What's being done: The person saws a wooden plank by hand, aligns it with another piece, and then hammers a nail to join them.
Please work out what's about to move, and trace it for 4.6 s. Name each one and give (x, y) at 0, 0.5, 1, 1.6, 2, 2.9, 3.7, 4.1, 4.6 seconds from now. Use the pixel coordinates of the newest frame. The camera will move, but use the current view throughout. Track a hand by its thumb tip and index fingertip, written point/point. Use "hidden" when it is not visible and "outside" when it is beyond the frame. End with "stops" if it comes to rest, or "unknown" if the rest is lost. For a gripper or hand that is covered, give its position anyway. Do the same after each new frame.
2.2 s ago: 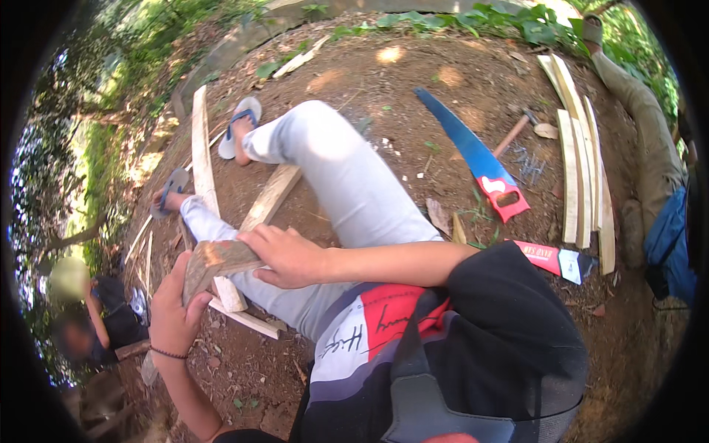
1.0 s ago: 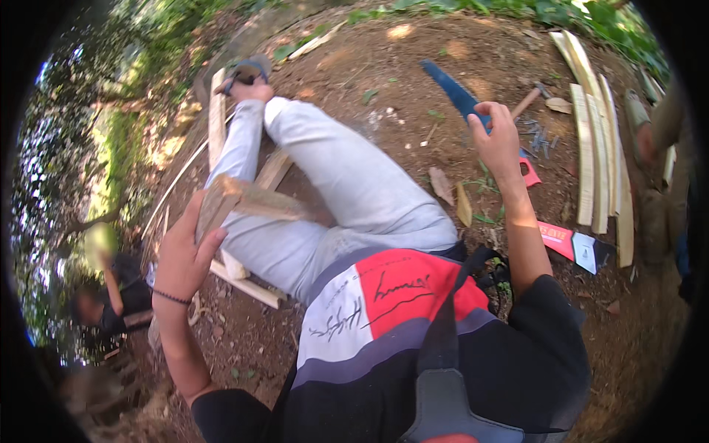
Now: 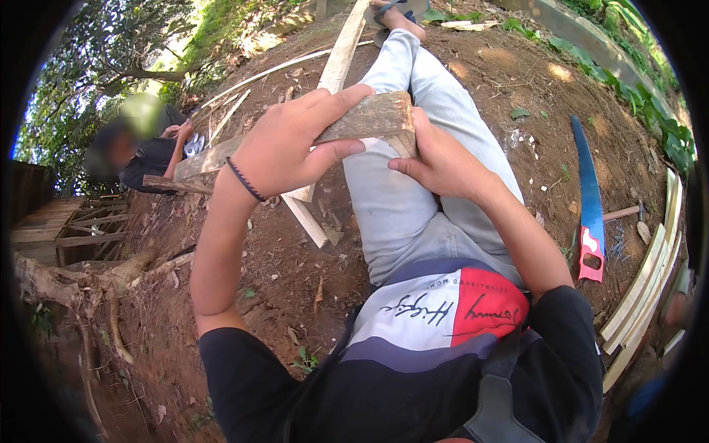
long weathered wooden plank: (338, 125) (343, 127) (371, 124) (388, 108) (349, 121) (337, 132) (329, 98) (346, 93) (326, 123)
weathered wooden plank with pale edge: (403, 144) (407, 158) (417, 165) (419, 135) (404, 140) (390, 140) (404, 137) (404, 137) (382, 135)
left hand: (352, 148)/(361, 90) (358, 146)/(363, 90) (387, 137)/(381, 87) (397, 135)/(397, 71) (365, 141)/(367, 75) (358, 141)/(355, 82) (352, 102)/(346, 68) (365, 106)/(353, 67) (336, 138)/(320, 88)
right hand: (392, 164)/(397, 113) (378, 136)/(371, 83) (386, 145)/(366, 96) (396, 145)/(398, 68) (381, 157)/(384, 84) (368, 158)/(373, 88) (611, 250)/(614, 254) (594, 184)/(598, 185) (387, 162)/(398, 122)

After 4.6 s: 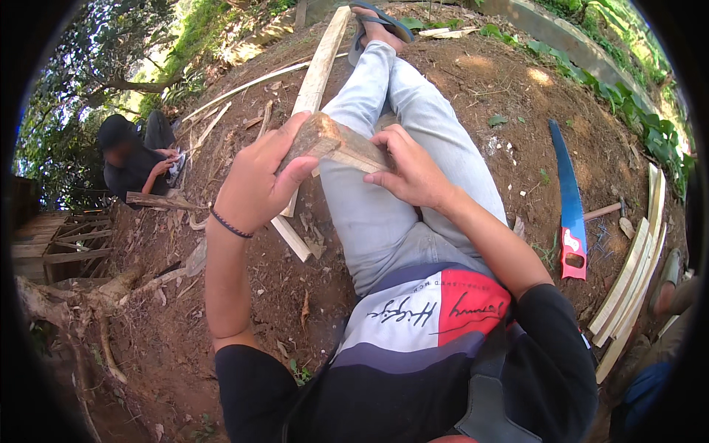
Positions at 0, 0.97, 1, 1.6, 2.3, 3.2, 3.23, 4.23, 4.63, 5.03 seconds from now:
long weathered wooden plank: (304, 144) (266, 153) (279, 150) (329, 173) (332, 178) (342, 171) stops
weathered wooden plank with pale edge: (359, 153) (520, 184) stops
wooden-handled hammer: (604, 210) (604, 210) (604, 210) (606, 224) (632, 148) (390, 154) (390, 156) (411, 180) stops
left hand: (313, 162)/(296, 110) (364, 124)/(361, 87) (367, 123)/(364, 88) (392, 145)/(382, 120) (388, 165)/(379, 136) (378, 154)/(386, 151) (378, 154)/(386, 152) (401, 159)/(412, 159) (389, 163)/(396, 165) (393, 174)/(398, 176)
right hand: (365, 179)/(374, 139) (550, 154)/(555, 172) (564, 157)/(568, 175) (605, 215)/(608, 226) (636, 127)/(631, 120) (394, 143)/(382, 151) (394, 144)/(381, 152) (426, 169)/(424, 173) (611, 265)/(610, 264) (609, 244)/(610, 255)

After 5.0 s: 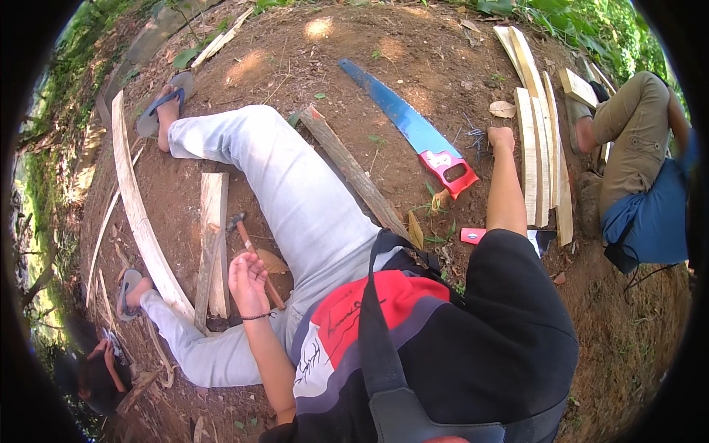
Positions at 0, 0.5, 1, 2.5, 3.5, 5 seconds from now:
wooden-handled hammer: (253, 255) (253, 255) (253, 255) (260, 242) (207, 241) (211, 234)
metal nail: hidden hidden (241, 261) (213, 227) (214, 225) hidden
left hand: (239, 260)/(245, 255) (261, 253)/(247, 240) (233, 270)/(226, 265) (212, 225)/(215, 230) (216, 224)/(217, 225) (198, 254)/(202, 254)
right hand: (488, 126)/(495, 134) (334, 164)/(339, 154) (240, 253)/(250, 246) (252, 243)/(254, 234) (228, 239)/(224, 229) (238, 235)/(233, 226)

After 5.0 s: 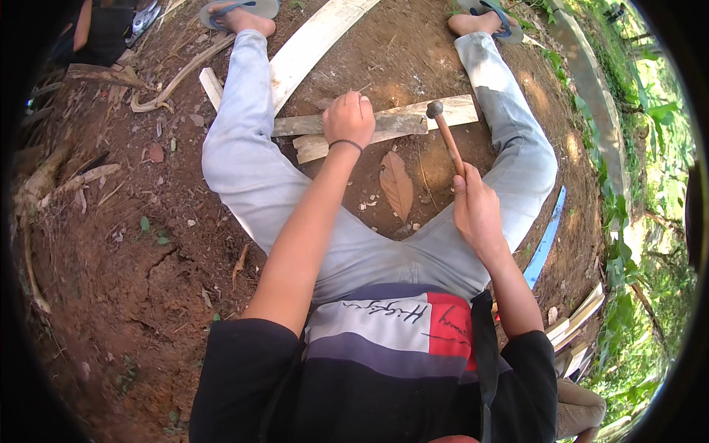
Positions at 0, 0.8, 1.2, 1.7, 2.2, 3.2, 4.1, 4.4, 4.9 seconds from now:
long weathered wooden plank: (349, 124) (347, 126) (343, 126) (348, 126) (347, 127) (376, 63) (395, 93) (384, 94) hidden
weathered wooden plank with pale edge: hidden hidden hidden hidden hidden (496, 227) (508, 223) (529, 238) (612, 221)
wooden-handled hammer: (450, 144) (460, 135) (468, 136) (447, 140) (468, 135) (514, 264) (515, 276) stops
left hand: (369, 102)/(363, 103) (369, 106)/(362, 106) (370, 109)/(362, 112) (372, 111)/(365, 113) (370, 110)/(363, 113) (383, 47)/(376, 65) (398, 69)/(398, 92) (386, 63)/(392, 87) unknown
right hand: (458, 178)/(461, 167) (465, 170)/(469, 162) (464, 174)/(467, 168) (456, 173)/(458, 177) (456, 173)/(460, 179) (500, 280)/(514, 276) (496, 233)/(507, 239) (518, 241)/(533, 238) (561, 238)/(598, 206)

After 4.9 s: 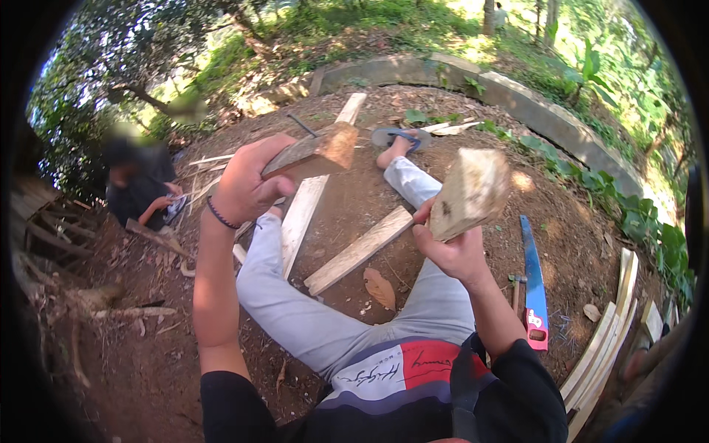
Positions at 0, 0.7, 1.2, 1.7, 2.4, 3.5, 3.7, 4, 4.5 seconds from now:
long weathered wooden plank: (297, 161) (284, 266) (295, 264) (309, 273) (332, 272) (316, 300) stops
weathered wooden plank with pale edge: (465, 197) (365, 265) (370, 266) (380, 267) (389, 301) (373, 311) stops
metal nail: (301, 125) (330, 237) (340, 237) (355, 238) (397, 247) (356, 273) (360, 272) (360, 271) (361, 277)
left hand: (297, 191)/(298, 153) (307, 290)/(288, 244) (315, 285)/(295, 245) (334, 293)/(303, 266) (355, 295)/(331, 259) (334, 322)/(311, 287) stops
right hand: (418, 232)/(428, 200) (364, 289)/(368, 270) (366, 288)/(371, 270) (372, 294)/(379, 263) (385, 291)/(389, 242) (354, 315)/(353, 255) (356, 312)/(357, 255) (358, 314)/(357, 257) (361, 321)/(360, 260)

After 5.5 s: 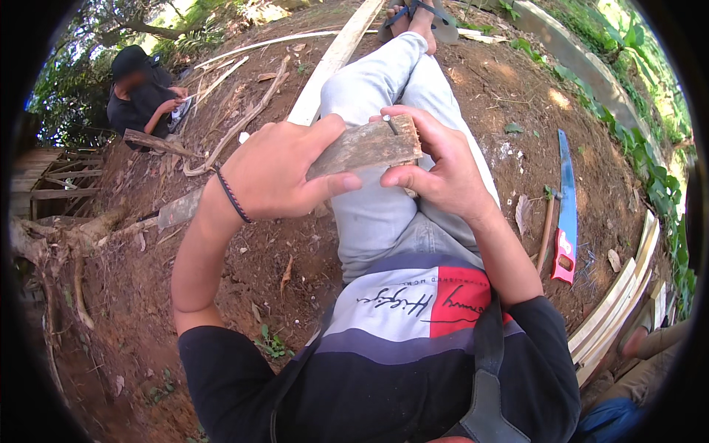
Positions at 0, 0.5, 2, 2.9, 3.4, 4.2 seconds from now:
wooden-handled hammer: (546, 230) (546, 230) (550, 218) (532, 130) (576, 81) (525, 96)
metal nail: (391, 125) (387, 123) (383, 121) (397, 120) (404, 118) (408, 122)
right hand: (378, 187)/(386, 112) (375, 185)/(384, 112) (540, 225)/(553, 222) (553, 200)/(542, 167) (623, 220)/(600, 132) (620, 180)/(591, 117)

